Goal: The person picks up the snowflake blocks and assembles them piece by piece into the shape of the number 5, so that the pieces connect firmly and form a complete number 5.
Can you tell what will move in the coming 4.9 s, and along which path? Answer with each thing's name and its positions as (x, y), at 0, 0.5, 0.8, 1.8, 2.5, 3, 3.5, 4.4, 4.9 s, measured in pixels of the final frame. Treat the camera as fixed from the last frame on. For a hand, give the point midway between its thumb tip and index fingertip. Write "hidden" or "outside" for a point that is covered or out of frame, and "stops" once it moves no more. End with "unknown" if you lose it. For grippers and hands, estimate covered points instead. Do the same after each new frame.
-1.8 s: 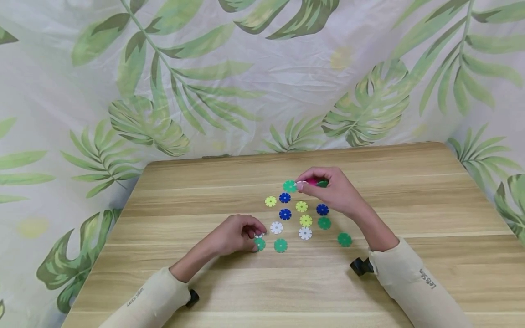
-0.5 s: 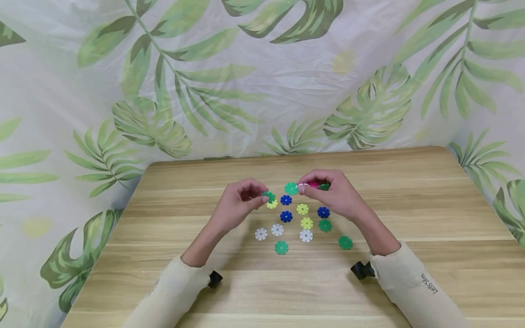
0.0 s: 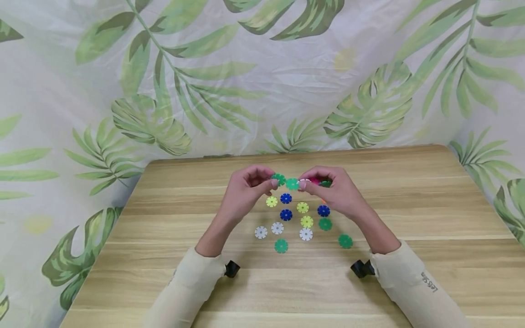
chain of joined green, white and pink snowflake blocks: (307, 183) (308, 180) (308, 180) (308, 181) (306, 183) (306, 183) (307, 181) (299, 193) (295, 199)
green snowflake block: (279, 179) (281, 179) (282, 178) (282, 180) (282, 181) (282, 181) (283, 178) (285, 175) (291, 181)
left hand: (267, 180) (268, 180) (271, 179) (271, 182) (271, 182) (271, 182) (272, 180) (272, 175) (277, 179)

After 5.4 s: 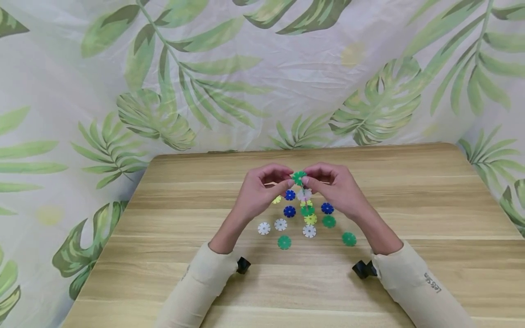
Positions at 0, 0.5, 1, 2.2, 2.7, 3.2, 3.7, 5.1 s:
chain of joined green, white and pink snowflake blocks: (305, 196) (307, 191) (311, 189) (313, 188) (311, 191) (307, 192) stops
green snowflake block: (299, 178) (304, 173) (308, 170) (310, 170) (307, 170) stops
white snowflake block: (263, 229) (263, 229) (263, 229) (265, 223) (277, 177) (288, 170) (292, 172) (295, 173)
left hand: (282, 178) (267, 199) (258, 221) (258, 220) (269, 176) (280, 171) (281, 174) (284, 176)
right hand: (292, 178) (297, 173) (301, 170) (303, 169) (300, 170) stops

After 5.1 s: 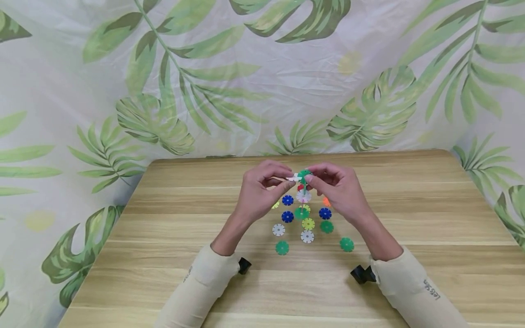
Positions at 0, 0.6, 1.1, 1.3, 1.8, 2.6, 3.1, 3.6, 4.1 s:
yellow snowflake block: (275, 204) (275, 204) (275, 204) (275, 204) (275, 204) (274, 203) (273, 202) (273, 202) (276, 190)
left hand: (283, 180) (284, 180) (281, 177) (278, 176) (268, 186) (267, 202) (267, 201) (267, 202) (268, 192)

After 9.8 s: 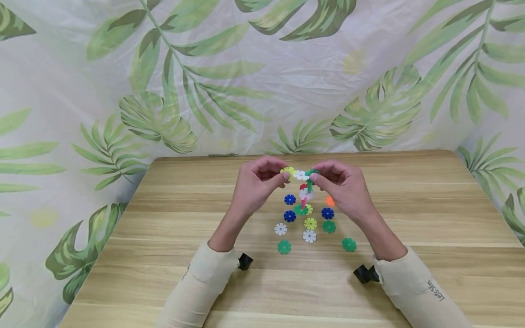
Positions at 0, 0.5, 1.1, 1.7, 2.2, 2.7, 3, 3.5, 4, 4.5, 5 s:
chain of joined green, white and pink snowflake blocks: (306, 194) (307, 194) (301, 196) (313, 199) (315, 196) (319, 195) stops
green snowflake block: (312, 173) (312, 173) (310, 179) (323, 179) (324, 177) (328, 174) (329, 174) (328, 175) stops
white snowflake block: (300, 175) (300, 176) (304, 179) (309, 180) (310, 179) (314, 173) (315, 174) (313, 175) stops
yellow snowflake block: (288, 172) (291, 173) (293, 174) (300, 178) (300, 174) (304, 172) (305, 171) (304, 173) stops
white snowflake block: (281, 229) (281, 229) (281, 229) (281, 229) (281, 229) (281, 229) (281, 229) (281, 229) (282, 228) (281, 224) (280, 190)
left hand: (279, 172) (281, 174) (281, 171) (287, 176) (286, 173) (278, 186) (275, 207) (274, 224) (274, 228) (272, 223) (271, 189)

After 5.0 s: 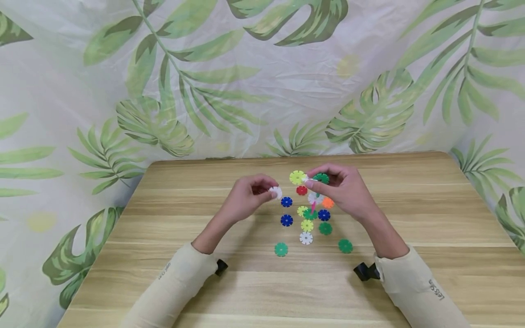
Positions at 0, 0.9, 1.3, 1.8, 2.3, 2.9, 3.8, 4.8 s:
white snowflake block: (276, 192) (279, 169) (281, 170) (286, 175) stops
left hand: (268, 191) (269, 167) (272, 171) (275, 177) stops

